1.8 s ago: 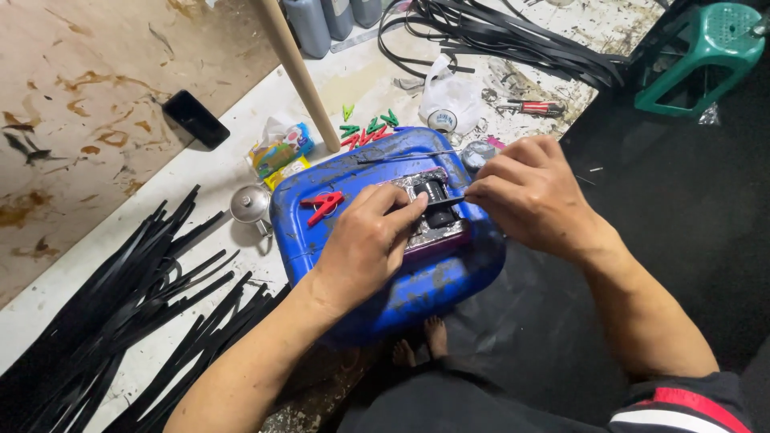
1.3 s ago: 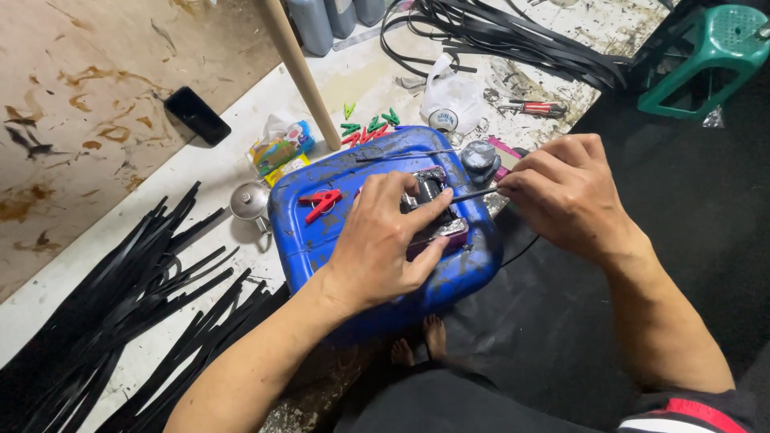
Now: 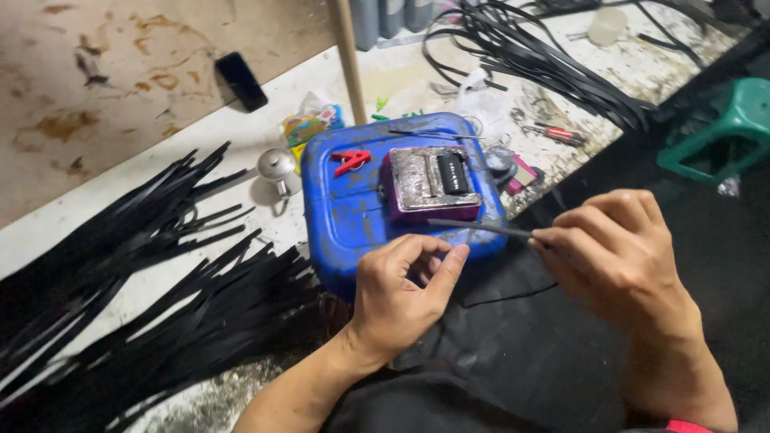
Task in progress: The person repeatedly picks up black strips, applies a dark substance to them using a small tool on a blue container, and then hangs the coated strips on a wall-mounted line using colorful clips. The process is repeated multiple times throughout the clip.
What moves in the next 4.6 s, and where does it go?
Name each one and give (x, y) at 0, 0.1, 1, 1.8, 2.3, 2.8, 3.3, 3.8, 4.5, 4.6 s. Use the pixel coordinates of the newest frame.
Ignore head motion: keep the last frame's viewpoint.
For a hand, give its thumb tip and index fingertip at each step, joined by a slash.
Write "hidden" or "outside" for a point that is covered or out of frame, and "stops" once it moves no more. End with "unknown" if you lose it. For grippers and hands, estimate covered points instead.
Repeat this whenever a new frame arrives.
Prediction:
black strip: (520, 233) (498, 257) outside outside outside outside outside outside outside outside
left hand: (465, 250)/(450, 256) (449, 261)/(429, 287) outside outside outside outside unknown
right hand: (532, 237)/(546, 241) (513, 263)/(527, 265) outside outside outside outside outside outside outside outside

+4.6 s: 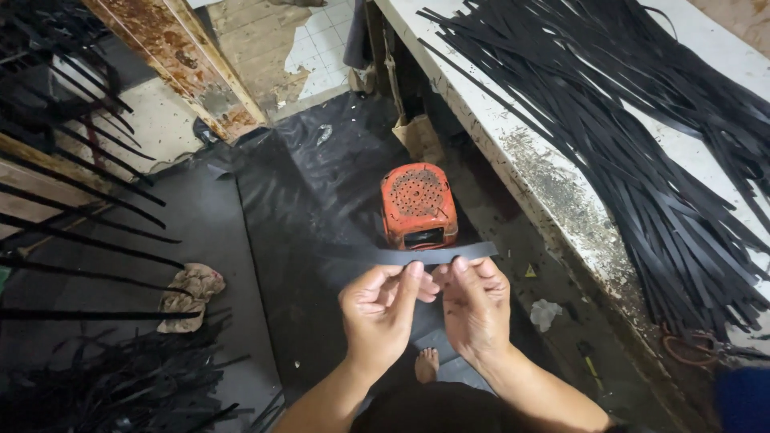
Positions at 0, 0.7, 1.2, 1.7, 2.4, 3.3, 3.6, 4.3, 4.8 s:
black strip: (415, 256) (406, 267) (393, 264) (387, 263) (399, 254) (438, 206) (441, 198) (427, 156) (384, 122)
left hand: (419, 270)/(422, 279) (418, 272)/(432, 291) (392, 272)/(407, 286) (403, 272)/(412, 286) (401, 262)/(411, 282) (428, 221)/(438, 234) (415, 218)/(431, 231) (380, 185)/(394, 196) (338, 161)/(348, 174)
right hand: (459, 263)/(454, 269) (452, 265)/(448, 276) (465, 247)/(464, 261) (444, 255)/(442, 260) (445, 243)/(445, 254) (489, 184)/(489, 196) (513, 162)/(514, 173) (467, 144)/(473, 145) (444, 99)/(447, 102)

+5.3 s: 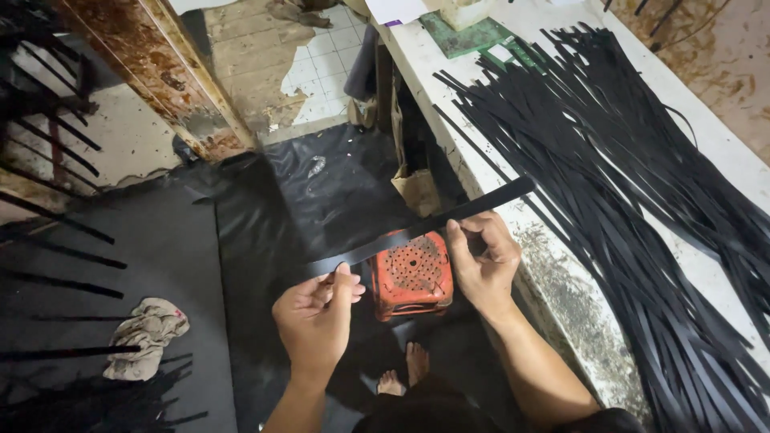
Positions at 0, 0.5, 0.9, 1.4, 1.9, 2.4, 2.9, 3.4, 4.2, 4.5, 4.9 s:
black strip: (391, 241) (413, 169) (420, 117) (427, 88) (423, 82) (422, 81) (382, 76) (394, 49) (393, 66) (413, 70) (430, 70)
left hand: (345, 267)/(352, 281) (361, 192)/(371, 208) (370, 135)/(379, 153) (371, 102)/(377, 119) (363, 98)/(368, 113) (369, 95)/(374, 112) (412, 73)/(416, 76) (369, 79)/(378, 74) (371, 143)/(393, 149) (380, 146)/(396, 148) (376, 143)/(384, 144)
right hand: (453, 222)/(457, 233) (470, 146)/(473, 158) (482, 97)/(486, 107) (495, 71)/(498, 82) (499, 71)/(502, 76) (504, 76)/(504, 82) (441, 74)/(435, 86) (467, 27)/(468, 38) outside/(440, 13) outside/(467, 0) outside

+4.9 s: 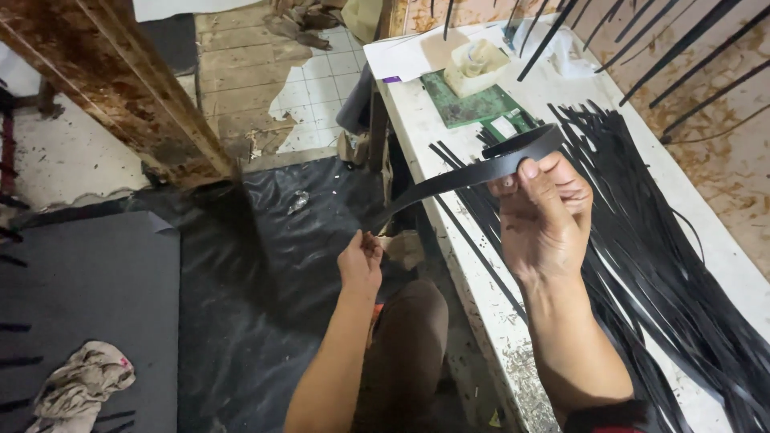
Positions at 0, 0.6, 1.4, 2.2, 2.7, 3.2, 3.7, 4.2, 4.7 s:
black strip: (427, 189) (463, 163) outside hidden hidden hidden hidden hidden hidden
left hand: (359, 231)/(369, 234) (342, 162)/(349, 172) unknown
right hand: (525, 162)/(520, 177) (588, 104)/(581, 119) (632, 62)/(635, 62) unknown

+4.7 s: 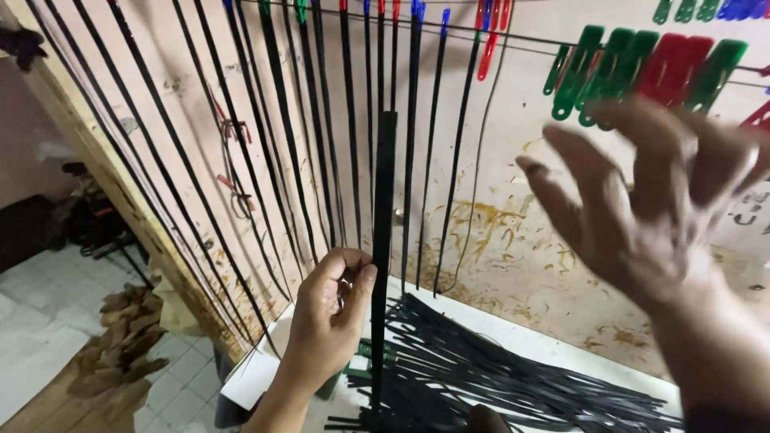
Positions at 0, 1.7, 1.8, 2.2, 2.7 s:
black strip: (380, 271) (414, 258) stops
green plastic clip: (577, 72) (469, 41) stops
left hand: (375, 277)/(378, 276) (418, 221)/(417, 226) (418, 218)/(419, 221) (423, 214)/(424, 211) (420, 212)/(422, 208)
right hand: (527, 149)/(566, 131) outside outside outside outside/(474, 3)

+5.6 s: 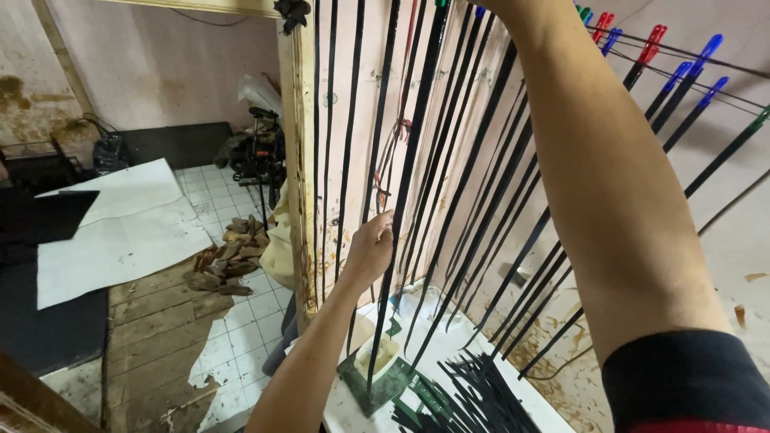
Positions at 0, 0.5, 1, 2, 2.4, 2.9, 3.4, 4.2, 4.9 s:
black strip: (393, 241) (393, 209) (393, 209) hidden hidden hidden hidden hidden hidden
left hand: (389, 231)/(396, 210) (416, 241)/(411, 211) (475, 383)/(482, 354) outside outside outside outside outside outside

